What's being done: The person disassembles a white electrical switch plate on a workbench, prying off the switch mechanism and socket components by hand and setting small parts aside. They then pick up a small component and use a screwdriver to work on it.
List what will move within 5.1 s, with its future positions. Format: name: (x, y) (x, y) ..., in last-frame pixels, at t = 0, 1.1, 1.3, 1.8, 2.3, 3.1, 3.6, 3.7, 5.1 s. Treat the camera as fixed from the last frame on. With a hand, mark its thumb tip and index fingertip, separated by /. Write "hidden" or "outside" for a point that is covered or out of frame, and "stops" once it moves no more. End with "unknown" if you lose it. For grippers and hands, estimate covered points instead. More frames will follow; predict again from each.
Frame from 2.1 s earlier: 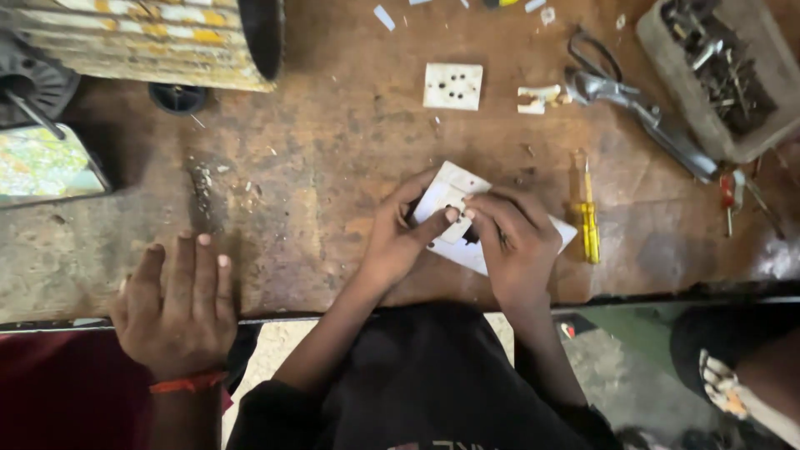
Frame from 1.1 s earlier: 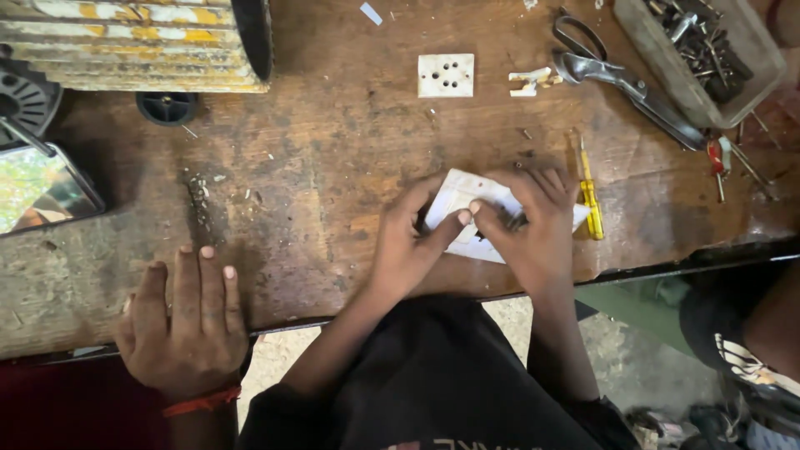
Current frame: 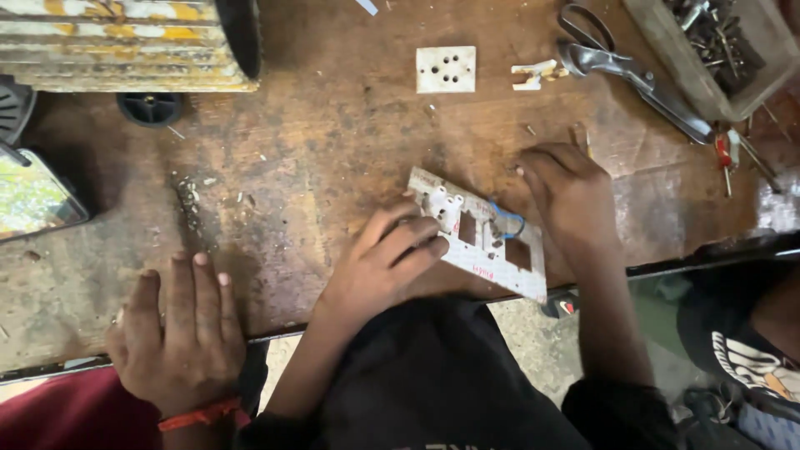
white switch plate: (481, 234) (458, 284) (458, 278) (452, 267) (452, 257) (462, 261) (463, 258) (462, 258) (474, 283)
left hand: (424, 261)/(443, 243) (425, 251)/(419, 243) (422, 266)/(425, 244) (410, 258)/(427, 240) (434, 262)/(431, 249) (445, 266)/(442, 248) (438, 263)/(440, 244) (439, 267)/(440, 245) (444, 252)/(438, 249)
right hand: (527, 169)/(523, 156) (440, 244)/(434, 228) (446, 246)/(456, 215) (462, 246)/(445, 234) (460, 242)/(454, 230) (455, 252)/(462, 238) (455, 249)/(459, 235) (450, 247)/(458, 231) (462, 241)/(459, 221)

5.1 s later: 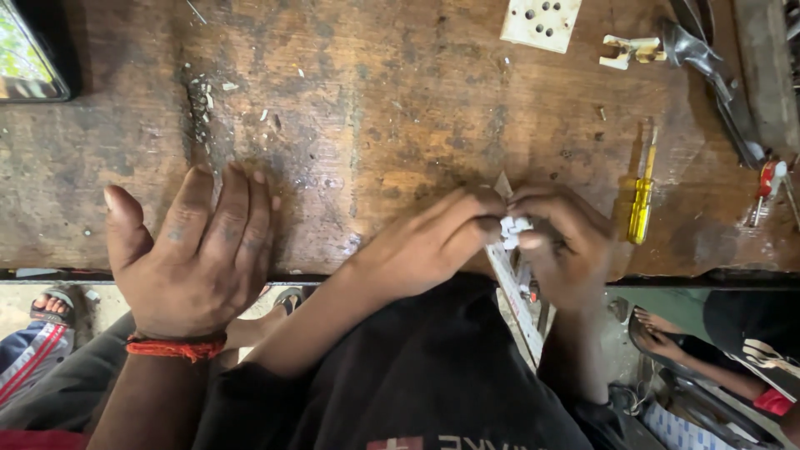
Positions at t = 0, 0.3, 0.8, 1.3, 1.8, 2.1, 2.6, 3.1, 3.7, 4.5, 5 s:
white switch plate: (515, 275) (513, 275) (513, 277) (512, 279) (509, 277) (510, 275) (508, 269) (511, 267) (506, 254) (514, 250) (525, 243)
left hand: (485, 233)/(481, 229) (476, 226)/(475, 221) (480, 240)/(488, 229) (463, 240)/(489, 230) (466, 239)/(485, 236) (473, 245)/(485, 237) (466, 247)/(482, 240) (474, 251)/(490, 245) (463, 240)/(479, 221) (475, 241)/(489, 217) (482, 244)/(490, 222)
right hand: (513, 228)/(519, 206) (497, 226)/(512, 204) (499, 221)/(504, 201) (496, 221)/(505, 199) (492, 225)/(500, 201) (501, 238)/(498, 201) (495, 241)/(491, 205) (505, 221)/(500, 204) (494, 220)/(503, 209) (506, 219)/(505, 202) (508, 205)/(518, 187)

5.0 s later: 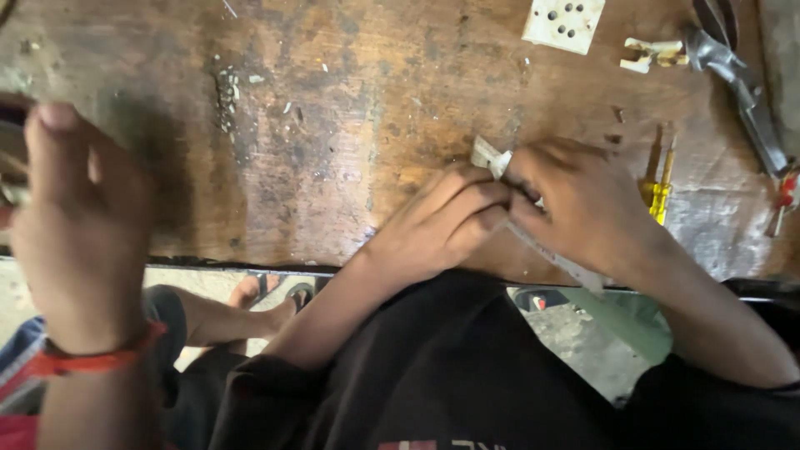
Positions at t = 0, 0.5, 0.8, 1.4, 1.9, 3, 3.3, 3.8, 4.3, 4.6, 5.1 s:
white switch plate: (531, 231) (516, 182) (497, 133) (512, 126) (497, 117) (488, 116) (490, 115) (487, 113) (489, 114) (487, 117) (487, 125)
yellow screwdriver: (661, 191) (661, 191) (652, 199) (725, 202) (707, 189) (524, 148) (518, 137) (522, 145) (510, 162) (515, 184) (512, 151)
left hand: (490, 231)/(500, 207) (451, 175)/(440, 160) (414, 121)/(403, 107) (452, 146)/(426, 70) (445, 144)/(409, 70) (433, 145)/(407, 80) (436, 146)/(412, 79) (432, 144)/(407, 82) (431, 149)/(410, 100) (430, 149)/(407, 102) (433, 154)/(404, 108)
right hand: (514, 196)/(524, 180) (722, 194)/(726, 201) (655, 213)/(659, 210) (704, 238)/(730, 227) (699, 217)/(735, 209) (537, 148)/(562, 136) (499, 143)/(531, 117) (502, 144)/(534, 130) (499, 158)/(494, 145) (475, 173)/(494, 166) (486, 148)/(498, 141)

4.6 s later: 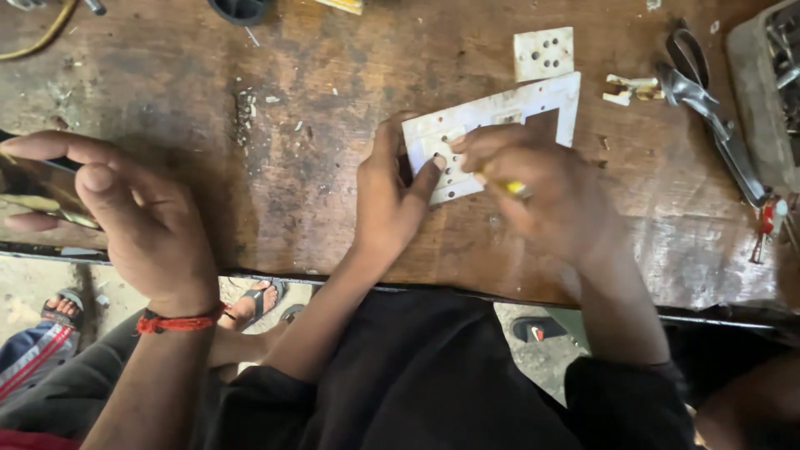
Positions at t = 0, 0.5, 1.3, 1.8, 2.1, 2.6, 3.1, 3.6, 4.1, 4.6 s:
white switch plate: (490, 131) (489, 138) (461, 130) (449, 132) (499, 179) (487, 214) (418, 143) (450, 191) (487, 199) (496, 200)
white five-pin socket: (544, 54) (544, 54) (544, 54) (544, 54) (544, 54) (544, 54) (544, 54) (564, 98) (629, 117) (504, 176)
yellow screwdriver: (506, 184) (504, 154) (681, 192) (655, 221) stops
left hand: (437, 161)/(416, 117) (439, 165)/(413, 123) (377, 138)/(366, 96) (362, 129)/(353, 92) (437, 178)/(425, 120) (509, 329)/(530, 228) (385, 170)/(380, 140) (423, 157)/(418, 105) (453, 168)/(463, 126) (484, 181)/(484, 136)
right hand: (476, 181)/(491, 171) (486, 156)/(496, 151) (661, 197)/(710, 168) (571, 201)/(596, 181) (561, 203)/(605, 146) (562, 268)/(569, 234) (582, 144)/(619, 91) (547, 127)/(574, 66) (636, 140)/(579, 115) (559, 163)/(556, 154)

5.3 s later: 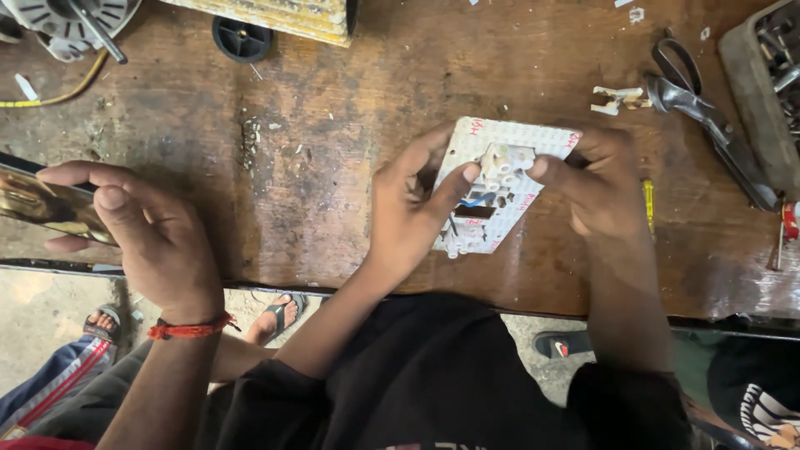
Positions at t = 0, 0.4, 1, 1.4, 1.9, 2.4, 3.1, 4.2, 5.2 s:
white switch plate: (499, 185) (498, 184) (498, 181) (496, 178) (493, 179) (490, 179) (519, 166) (427, 109) (324, 73)
white five-pin socket: (506, 166) (502, 167) (503, 163) (502, 155) (501, 154) (499, 153) (515, 163) (437, 176) (378, 161)
left hand: (474, 168)/(463, 127) (471, 172)/(460, 132) (472, 170)/(457, 124) (466, 166)/(457, 128) (463, 165)/(455, 125) (464, 162)/(459, 127) (476, 160)/(478, 128) (419, 177)/(411, 158) (344, 165)/(275, 122)
right hand: (532, 167)/(528, 149) (534, 164)/(531, 145) (535, 155)/(527, 139) (534, 147)/(525, 132) (534, 148)/(525, 133) (530, 147)/(523, 132) (558, 150)/(555, 135) (654, 153)/(654, 138) (654, 179)/(659, 162)

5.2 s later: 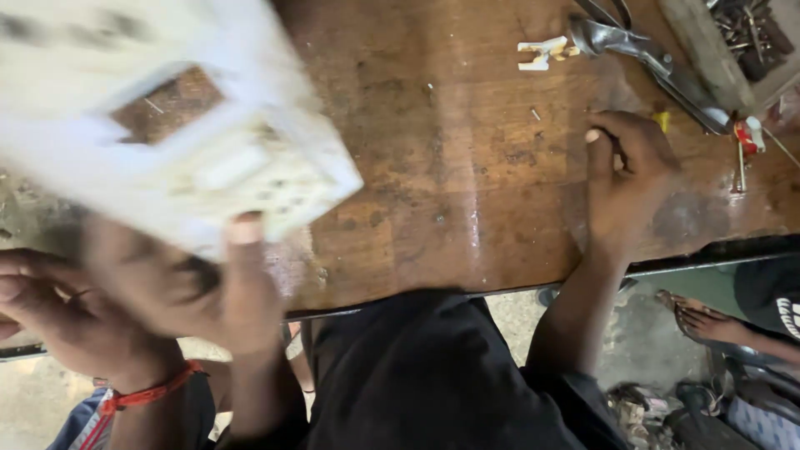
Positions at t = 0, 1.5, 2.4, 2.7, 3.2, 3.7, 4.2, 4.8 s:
white switch plate: (175, 119) (402, 126) (419, 114) (440, 113) (466, 120) (444, 111) (409, 144) (326, 101)
white five-pin socket: (278, 198) (410, 189) (421, 190) (432, 194) (446, 198) (433, 181) (392, 188) (303, 177)
small metal screw: (535, 114) (535, 179) (451, 181) hidden hidden hidden hidden hidden
left hand: (234, 215)/(132, 192) (392, 186)/(362, 147) (407, 197)/(374, 159) (419, 206)/(382, 155) (435, 211)/(405, 159) (428, 196)/(393, 158) (400, 212)/(407, 183) (260, 178)/(279, 152)
right hand: (597, 134)/(598, 116) (536, 187)/(547, 183) (458, 190)/(454, 177) (459, 190)/(465, 159) (472, 196)/(482, 174) (470, 193)/(469, 171) (467, 223)/(447, 199) (587, 176)/(591, 153)

